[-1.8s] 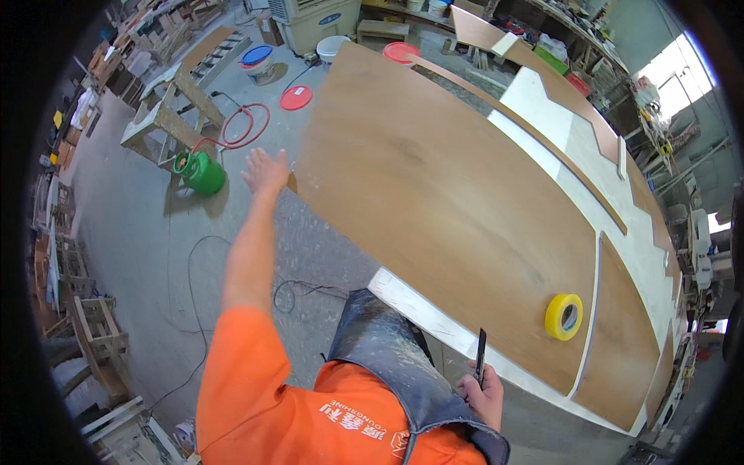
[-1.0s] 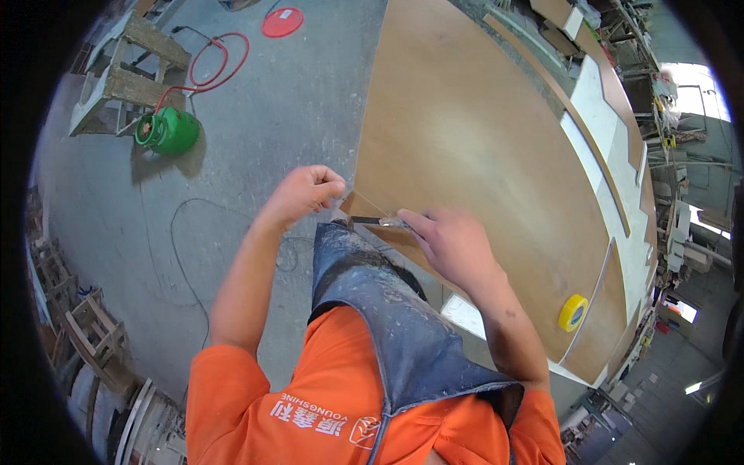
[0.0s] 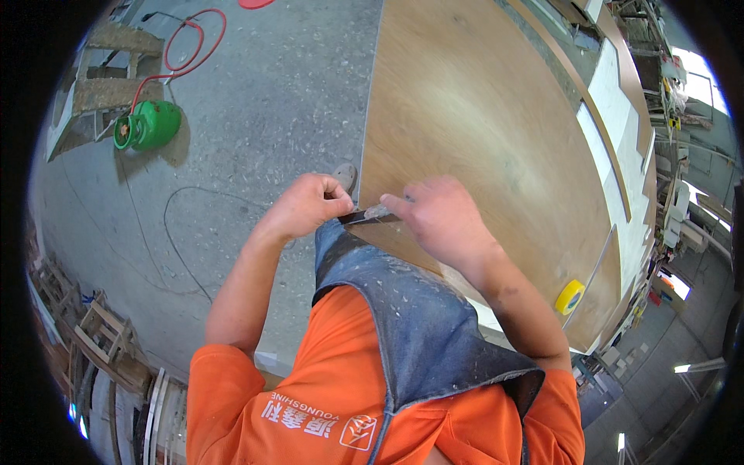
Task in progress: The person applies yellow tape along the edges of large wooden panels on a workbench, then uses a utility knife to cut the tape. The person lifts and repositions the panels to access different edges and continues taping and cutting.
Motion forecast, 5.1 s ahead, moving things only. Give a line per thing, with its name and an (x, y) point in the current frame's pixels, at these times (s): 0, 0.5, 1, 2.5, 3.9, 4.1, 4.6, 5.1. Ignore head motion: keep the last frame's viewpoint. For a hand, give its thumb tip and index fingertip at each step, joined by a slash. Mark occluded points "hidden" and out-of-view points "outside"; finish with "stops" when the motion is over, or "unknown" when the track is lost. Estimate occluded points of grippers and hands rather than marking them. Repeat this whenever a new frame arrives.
yellow tape roll: (570, 296) (570, 296) (570, 296) (570, 296) (570, 296) (570, 296) (575, 301) (593, 300)
utility knife: (370, 214) (369, 215) (383, 197) (496, 208) stops
large wooden panel: (482, 139) (482, 139) (482, 139) (482, 139) (498, 182) (498, 181) (504, 181) (511, 184)
left hand: (348, 205)/(342, 209) (348, 202)/(341, 206) (351, 195)/(345, 199) (498, 295)/(516, 294) (438, 258)/(452, 252) (441, 247)/(456, 239) (397, 216)/(410, 190) (358, 214)/(356, 200)
right hand: (412, 217)/(390, 202) (408, 220)/(389, 204) (422, 202)/(403, 186) (521, 294)/(519, 290) (451, 328)/(445, 329) (491, 334)/(485, 335) (555, 308)/(563, 297) (570, 296)/(579, 295)

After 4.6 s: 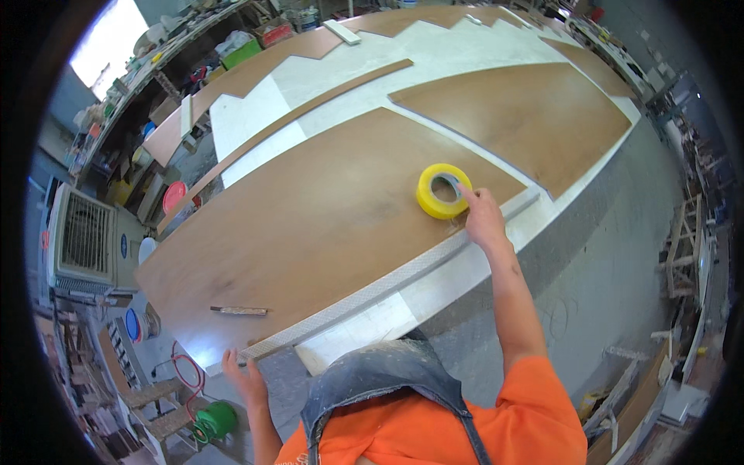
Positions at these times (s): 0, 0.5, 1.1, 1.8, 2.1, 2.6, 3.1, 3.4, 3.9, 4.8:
yellow tape roll: (443, 191) (486, 140) (505, 115) stops
utility knife: (239, 310) (239, 310) (239, 310) (239, 310) (231, 340) (464, 157) (547, 138) stops
large wooden panel: (325, 232) (319, 233) (307, 241) (308, 287) (317, 273) (337, 269) (318, 273) (312, 277) (316, 316) (320, 304)
left hand: (250, 363)/(233, 350) (244, 379)/(261, 368) (255, 359)/(264, 338) (261, 390)/(269, 370) (263, 387)/(277, 367) (256, 387)/(264, 368) (265, 384)/(269, 362) (274, 387)/(277, 366) (300, 417)/(311, 399) (286, 408)/(292, 381)
right hand: (474, 209)/(463, 194) (490, 167)/(498, 149) (472, 165)/(484, 151) (421, 236)/(430, 222) (264, 354)/(261, 340) (460, 179)/(462, 178) (457, 193)/(468, 172) (459, 187)/(473, 172) (368, 204)/(362, 174) (333, 272)/(373, 246)

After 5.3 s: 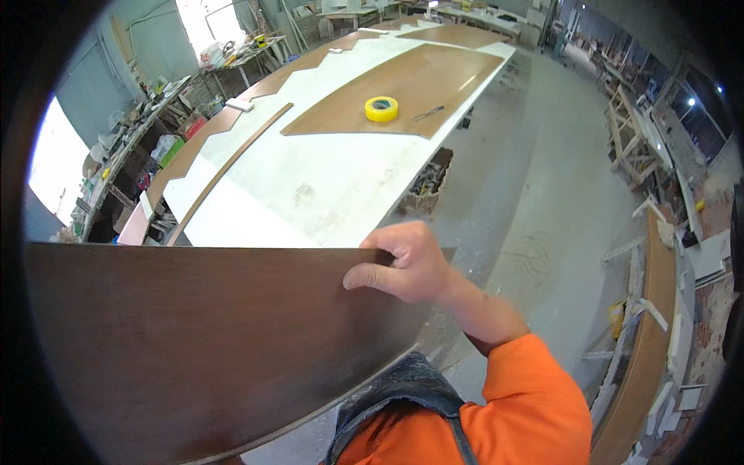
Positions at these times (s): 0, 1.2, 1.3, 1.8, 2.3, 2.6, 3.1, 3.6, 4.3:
large wooden panel: (203, 337) (309, 273) (311, 270) (307, 272) (313, 279) (316, 281) (312, 303) (308, 288) (293, 266)
left hand: (176, 459)/(165, 438) (241, 210)/(228, 228) (249, 211)/(238, 230) (260, 211)/(249, 229) (272, 217)/(258, 231) (252, 243)/(235, 231) (204, 448)/(221, 453) (216, 433)/(230, 431) (208, 419)/(222, 421)
right hand: (341, 283)/(360, 266) (351, 343)/(342, 343) (349, 342)/(340, 344) (346, 341)/(347, 344) (345, 352)/(348, 347) (346, 352)/(349, 346) (341, 352)/(343, 349) (413, 258)/(415, 256) (380, 231)/(396, 252)

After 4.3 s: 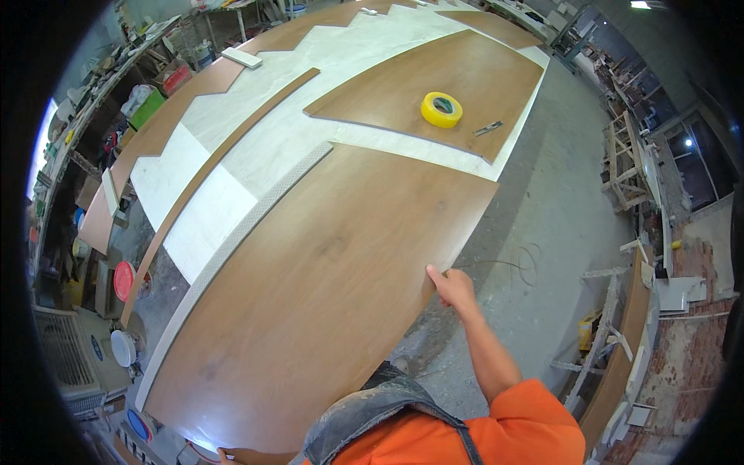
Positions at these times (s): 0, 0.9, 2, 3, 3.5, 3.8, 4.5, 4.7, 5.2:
large wooden panel: (308, 285) (303, 267) (300, 254) (300, 256) (297, 251) (286, 255) (286, 256) (284, 257) (286, 265)
right hand: (430, 268)/(439, 289) (414, 244)/(433, 266) (407, 237)/(425, 256) (408, 235)/(427, 258) (406, 231)/(421, 257) (405, 227)/(418, 248) (408, 223)/(416, 241) (409, 223)/(416, 242) (413, 235)/(421, 254)

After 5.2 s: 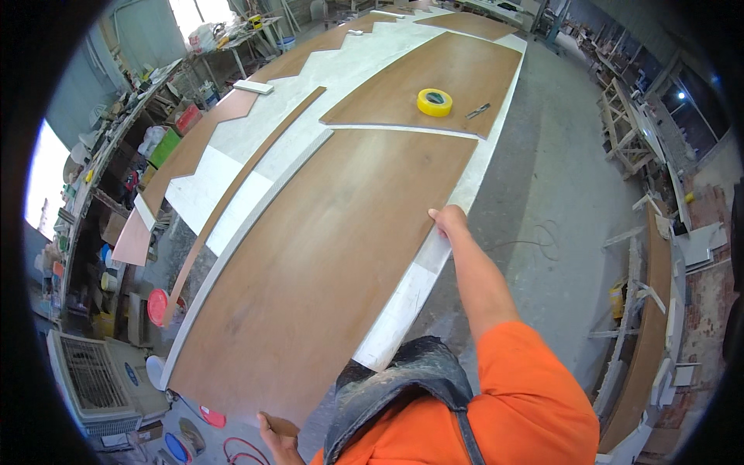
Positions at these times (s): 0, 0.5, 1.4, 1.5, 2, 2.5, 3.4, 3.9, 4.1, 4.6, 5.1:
yellow tape roll: (435, 102) (435, 102) (435, 102) (435, 102) (435, 102) (435, 102) (420, 279) (408, 386) (412, 396) (433, 372) (452, 344)
large wooden panel: (320, 256) (314, 267) (330, 276) (337, 281) (346, 281) (307, 282) stops
left hand: (257, 415)/(269, 411) (272, 428)/(282, 420) (270, 444)/(282, 444) (274, 446)/(287, 444) (272, 448)/(284, 438) (345, 463)/(353, 458) (398, 369)/(388, 362) (375, 411)/(365, 393) (373, 418)/(359, 400) (400, 400)/(386, 383) (421, 383)/(408, 362)
right hand: (428, 210)/(438, 226) (406, 180)/(418, 161) (413, 160)/(430, 147) (420, 162)/(437, 147) (439, 183)/(449, 166) (425, 121)/(429, 106) (422, 221)/(401, 256) (418, 345)/(410, 348) (427, 363)/(417, 362) (468, 360)/(445, 354) (495, 331)/(470, 323)

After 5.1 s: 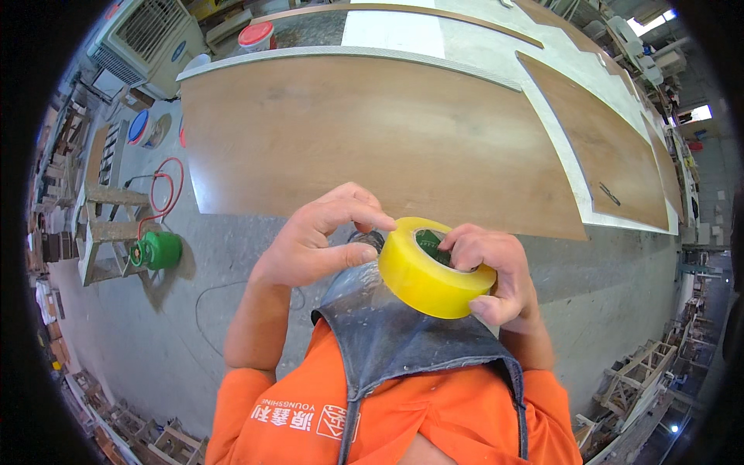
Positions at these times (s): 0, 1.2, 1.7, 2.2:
yellow tape roll: (435, 267) (395, 232) (409, 229) (411, 228)
left hand: (371, 259)/(388, 229) (366, 253)/(364, 207) (366, 252)/(365, 204) (366, 250)/(364, 201)
right hand: (474, 307)/(466, 273) (449, 247)/(455, 222) (464, 246)/(463, 236) (468, 245)/(466, 231)

